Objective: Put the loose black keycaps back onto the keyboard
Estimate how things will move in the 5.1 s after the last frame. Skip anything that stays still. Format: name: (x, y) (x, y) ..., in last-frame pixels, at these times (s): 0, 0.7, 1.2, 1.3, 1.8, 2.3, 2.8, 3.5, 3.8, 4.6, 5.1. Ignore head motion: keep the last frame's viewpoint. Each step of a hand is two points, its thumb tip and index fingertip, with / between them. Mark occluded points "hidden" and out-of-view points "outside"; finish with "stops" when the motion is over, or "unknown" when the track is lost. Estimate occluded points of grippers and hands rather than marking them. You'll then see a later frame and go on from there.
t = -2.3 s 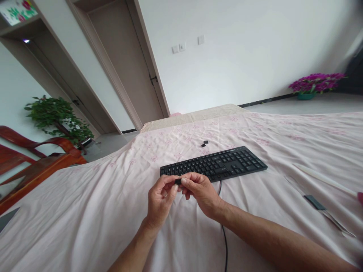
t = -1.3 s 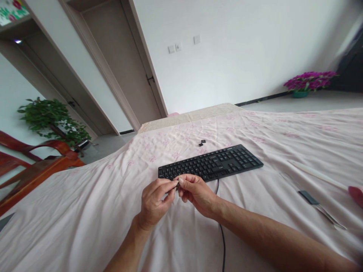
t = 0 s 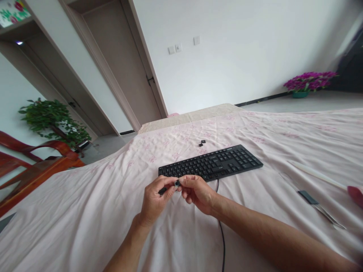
black keycap: (177, 184) (177, 186) (177, 188) (178, 186) (177, 183) (173, 184) (175, 183) (206, 171) (210, 172) (209, 175) (209, 176)
left hand: (174, 187)/(176, 180) (174, 184)/(176, 185) (173, 187)/(177, 186) (175, 186)/(177, 184) (175, 184)/(173, 182) (171, 184)/(170, 179) (170, 185)/(169, 177) (154, 179)/(155, 173) (155, 179)/(157, 173) (158, 181)/(160, 175) (158, 182)/(161, 176)
right hand: (180, 180)/(179, 185) (179, 187)/(177, 190) unknown

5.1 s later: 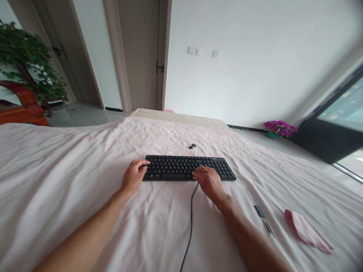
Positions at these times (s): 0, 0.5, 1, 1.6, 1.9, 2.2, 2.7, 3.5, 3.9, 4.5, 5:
black keycap: (194, 175) (195, 175) (182, 183) (175, 180) (176, 181) (176, 182) (176, 185) stops
left hand: (145, 167)/(149, 163) (145, 167)/(149, 164) (173, 180)/(173, 177) (175, 183)/(172, 177) (173, 181)/(172, 179) (173, 181)/(172, 179) (175, 185)/(175, 184) (175, 183)/(175, 182) (174, 183)/(173, 181) (173, 185)/(172, 184) (174, 185)/(172, 184)
right hand: (194, 176)/(192, 177) (195, 176)/(193, 175) (187, 180)/(183, 182) (179, 183)/(174, 178) (180, 183)/(173, 176) (181, 183)/(173, 176) (181, 186)/(174, 182) (179, 184)/(174, 186) (179, 184)/(174, 186) (179, 185)/(174, 190) (182, 184)/(174, 187)

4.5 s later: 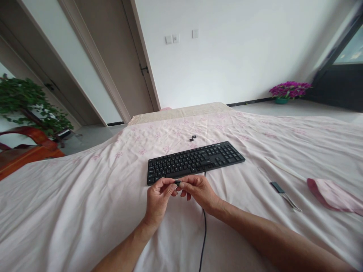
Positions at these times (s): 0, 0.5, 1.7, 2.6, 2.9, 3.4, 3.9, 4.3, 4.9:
black keycap: (178, 183) (178, 183) (178, 181) (178, 184) (198, 165) (198, 167) (199, 168) hidden hidden
left hand: (175, 184)/(174, 183) (175, 184)/(174, 183) (179, 186)/(175, 181) (177, 185)/(174, 184) (159, 174)/(159, 168) (150, 173)/(151, 166) (150, 173)/(151, 167) (150, 174)/(153, 169) (150, 174)/(154, 170)
right hand: (179, 183)/(176, 189) (181, 181)/(176, 186) (181, 182)/(179, 179) (183, 183)/(177, 181) (200, 165)/(196, 164) (200, 168)/(197, 166) (200, 168)/(197, 167) (200, 168)/(199, 173) (203, 171)/(199, 174)

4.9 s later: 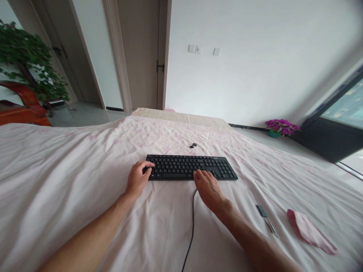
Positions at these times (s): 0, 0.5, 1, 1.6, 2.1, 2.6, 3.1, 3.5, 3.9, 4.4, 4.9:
black keycap: (191, 147) (191, 147) (192, 146) (181, 147) (171, 172) (167, 172) (168, 177) (168, 177) (170, 179) (203, 173) (201, 174)
left hand: (149, 169)/(153, 166) (149, 169)/(152, 165) (148, 168)/(152, 165) (152, 167)/(155, 164) (167, 177)/(168, 169) (165, 176)/(165, 170) (166, 180)/(168, 172) (166, 177)/(168, 173) (169, 182)/(169, 176) (152, 165)/(152, 159) (151, 165)/(152, 160)
right hand: (200, 179)/(195, 181) (205, 170)/(198, 170) (196, 147)/(193, 146) (184, 148)/(182, 146) (172, 170)/(171, 160) (170, 175)/(169, 173) (170, 176)/(168, 180) (170, 177)/(168, 179) (171, 179)/(168, 181) (205, 174)/(202, 174) (202, 177)/(200, 177)

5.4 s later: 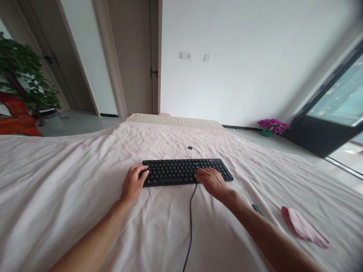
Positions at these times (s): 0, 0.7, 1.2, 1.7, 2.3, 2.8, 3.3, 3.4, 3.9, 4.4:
right hand: (197, 178)/(198, 181) (200, 179)/(197, 181) (200, 179)/(197, 178) (199, 180)/(197, 179) (201, 178)/(198, 176) (201, 181)/(197, 180) (199, 179)/(197, 179) (199, 180)/(197, 180) (202, 183)/(197, 184) (207, 168)/(198, 168)

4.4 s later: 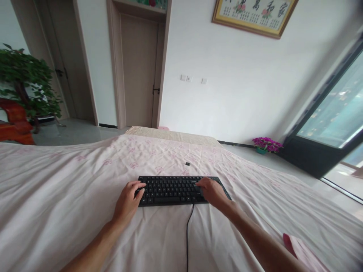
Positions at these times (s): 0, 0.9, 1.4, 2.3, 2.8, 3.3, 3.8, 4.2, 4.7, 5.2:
black keycap: (187, 163) (182, 167) (165, 201) (165, 204) (167, 203) (193, 196) (201, 197) hidden hidden hidden
left hand: (142, 189)/(145, 185) (142, 190)/(146, 183) (163, 208)/(164, 197) (161, 206)/(163, 200) (164, 206)/(160, 202) (162, 204)/(163, 201) (142, 191)/(144, 187) stops
right hand: (204, 187)/(195, 186) (185, 168)/(181, 166) (167, 201)/(165, 189) (167, 205)/(165, 204) (169, 207)/(164, 202) (194, 199)/(191, 196) (202, 198)/(199, 196) (202, 198)/(201, 201) (204, 201)/(201, 202) (204, 203)/(200, 205)

